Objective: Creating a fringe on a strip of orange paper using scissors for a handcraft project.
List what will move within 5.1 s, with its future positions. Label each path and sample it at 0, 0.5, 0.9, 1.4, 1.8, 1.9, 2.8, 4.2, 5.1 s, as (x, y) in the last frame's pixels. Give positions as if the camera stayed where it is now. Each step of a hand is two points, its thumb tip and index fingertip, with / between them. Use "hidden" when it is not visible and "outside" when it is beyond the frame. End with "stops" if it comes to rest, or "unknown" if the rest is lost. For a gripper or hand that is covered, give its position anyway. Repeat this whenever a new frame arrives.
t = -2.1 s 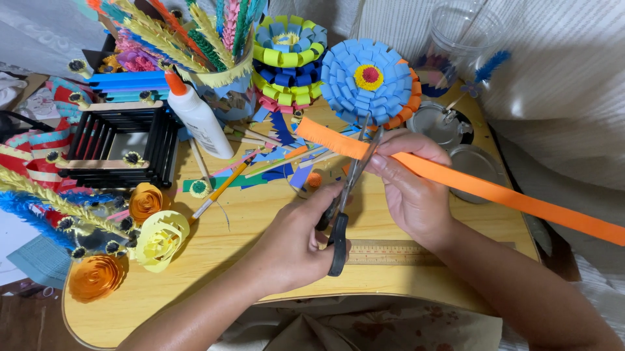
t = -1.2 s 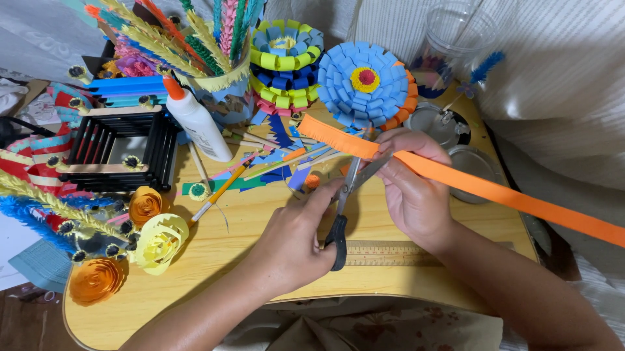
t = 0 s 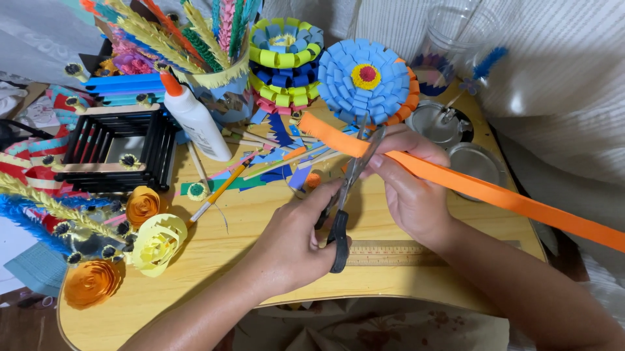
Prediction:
orange paper strip: (459, 182) (451, 178) (446, 177) (445, 178) (445, 179) (446, 180) (449, 182) (452, 180) (454, 178)
left hand: (341, 240)/(352, 186) (337, 239)/(351, 183) (335, 236)/(348, 182) (333, 236)/(347, 185) (331, 235)/(349, 188) (328, 236)/(347, 191) (329, 233)/(337, 185) (335, 234)/(343, 188) (329, 233)/(339, 187)

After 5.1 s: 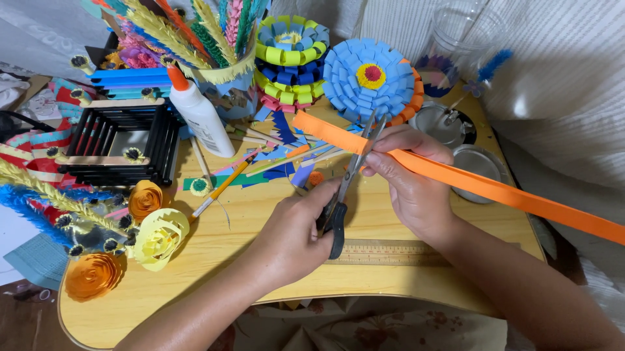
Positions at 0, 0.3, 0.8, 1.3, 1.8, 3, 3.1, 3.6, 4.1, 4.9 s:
orange paper strip: (459, 178) (460, 178) (459, 179) (458, 180) (457, 179) (453, 177) (453, 178) (455, 176) (453, 176) (446, 172)

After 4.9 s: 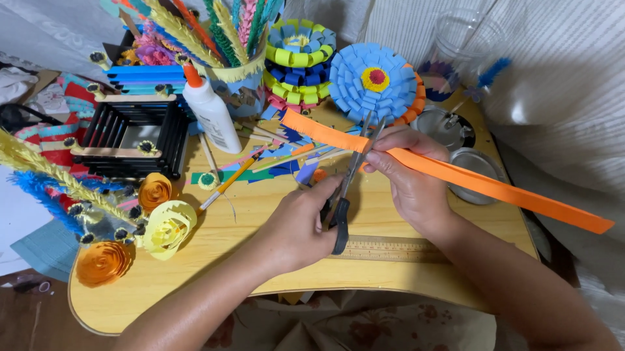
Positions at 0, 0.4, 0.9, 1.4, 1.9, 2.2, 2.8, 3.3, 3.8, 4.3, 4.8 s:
black-handled scissors: (348, 181) (348, 181) (340, 179) (332, 169) (339, 177) (337, 172) (335, 169) (333, 168) (332, 167) stops
orange paper strip: (446, 172) (445, 170) (449, 128) (422, 89) (435, 141) (431, 145) (422, 145) (411, 142) (415, 143) (418, 144) (419, 147)
left hand: (340, 227)/(348, 187) (341, 227)/(352, 189) (348, 223)/(354, 180) (343, 217)/(350, 164) (343, 223)/(344, 171) (341, 220)/(338, 166) (331, 219)/(337, 166) (326, 215)/(334, 164) (324, 212)/(337, 163) (324, 211)/(335, 167) (323, 216)/(332, 169)
right hand: (367, 153)/(376, 148) (368, 152)/(376, 149) (390, 112)/(394, 109) (374, 70)/(380, 67) (363, 126)/(374, 114) (359, 132)/(372, 119) (357, 135)/(369, 126) (354, 133)/(365, 125) (352, 134)/(364, 125) (350, 132)/(364, 126) (346, 132)/(361, 126)

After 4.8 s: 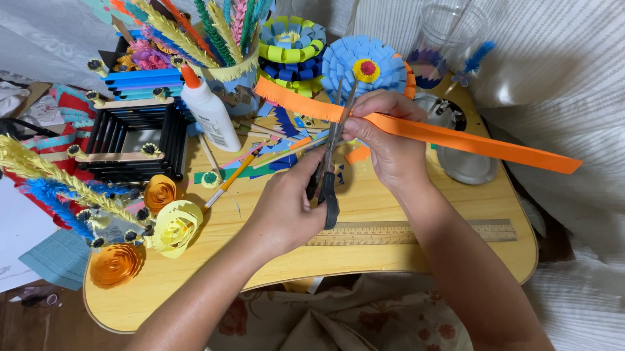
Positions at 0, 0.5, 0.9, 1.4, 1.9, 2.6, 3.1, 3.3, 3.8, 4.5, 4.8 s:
orange paper strip: (415, 131) (413, 129) (415, 129) (413, 129) (415, 130) (415, 131) (398, 117) (400, 118) stops
left hand: (327, 202)/(332, 157) (329, 197)/(338, 155) (332, 198)/(337, 155) (330, 188)/(332, 154) (327, 200)/(332, 155) (331, 200)/(333, 156) (329, 204)/(334, 148) stops
right hand: (344, 121)/(358, 114) (343, 120)/(356, 114) (343, 120)/(356, 113) (345, 119)/(356, 113) (344, 121)/(357, 115) (344, 119)/(356, 114) (362, 114)/(371, 108) (360, 116)/(373, 110) stops

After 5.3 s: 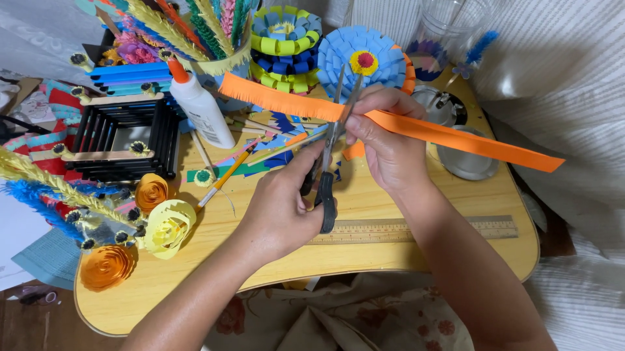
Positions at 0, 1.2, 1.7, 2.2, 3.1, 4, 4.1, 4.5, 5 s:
orange paper strip: (391, 122) (397, 123) (395, 123) (396, 123) (397, 125) (403, 125) stops
left hand: (327, 203)/(328, 148) (327, 201)/(332, 150) (323, 198)/(331, 155) (318, 198)/(328, 153) (321, 199)/(325, 147) (328, 194)/(335, 149) (325, 195)/(331, 152) (317, 195)/(326, 156) (328, 199)/(330, 148)

